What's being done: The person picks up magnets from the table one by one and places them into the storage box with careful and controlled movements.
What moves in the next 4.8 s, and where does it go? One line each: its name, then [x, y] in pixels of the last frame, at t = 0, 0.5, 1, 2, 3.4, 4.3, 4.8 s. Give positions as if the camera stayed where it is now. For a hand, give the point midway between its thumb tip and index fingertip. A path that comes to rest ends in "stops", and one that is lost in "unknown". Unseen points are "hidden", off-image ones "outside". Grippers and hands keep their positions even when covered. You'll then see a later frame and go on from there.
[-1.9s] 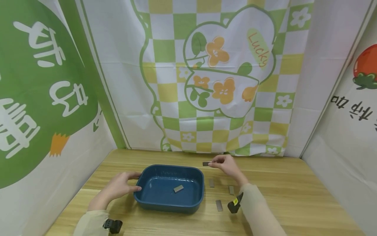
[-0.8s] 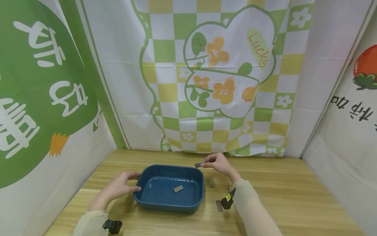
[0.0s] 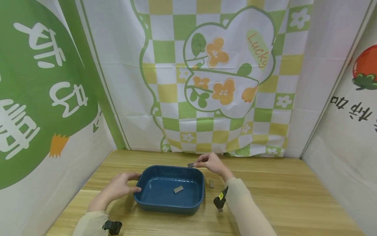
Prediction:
small gray rectangular magnet: [191, 165] [186, 167] [182, 167] [175, 166] [167, 172] [182, 195] [182, 195]
right hand: [190, 164] [185, 165] [180, 165] [173, 164] [166, 170] [169, 170] [172, 167]

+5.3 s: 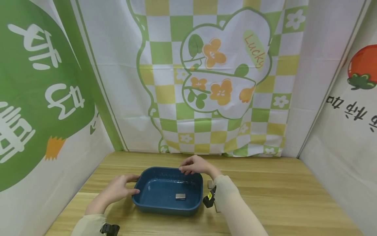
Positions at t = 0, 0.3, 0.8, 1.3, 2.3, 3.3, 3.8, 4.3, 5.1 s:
right hand: [175, 167] [178, 166] [183, 166] [190, 166] [201, 169] [212, 173] [217, 177] [220, 180] [223, 185]

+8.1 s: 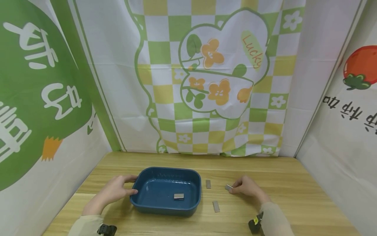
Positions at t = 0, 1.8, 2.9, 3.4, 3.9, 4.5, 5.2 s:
small gray rectangular magnet: [229, 188] [230, 186] [224, 181] [220, 179] [217, 177] [214, 174] [207, 171]
right hand: [225, 189] [225, 183] [220, 180] [217, 178] [215, 176] [210, 173] [203, 170]

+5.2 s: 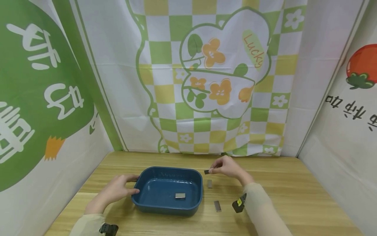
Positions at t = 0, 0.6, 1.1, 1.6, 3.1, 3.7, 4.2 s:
small gray rectangular magnet: [208, 171] [202, 171] [198, 171] [193, 171] [177, 172] [171, 171] [169, 173]
right hand: [204, 170] [199, 169] [194, 169] [191, 169] [174, 170] [169, 170] [166, 171]

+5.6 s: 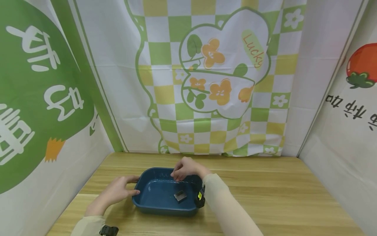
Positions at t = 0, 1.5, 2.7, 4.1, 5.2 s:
right hand: [168, 174] [182, 167] [196, 167] [205, 177] [205, 180]

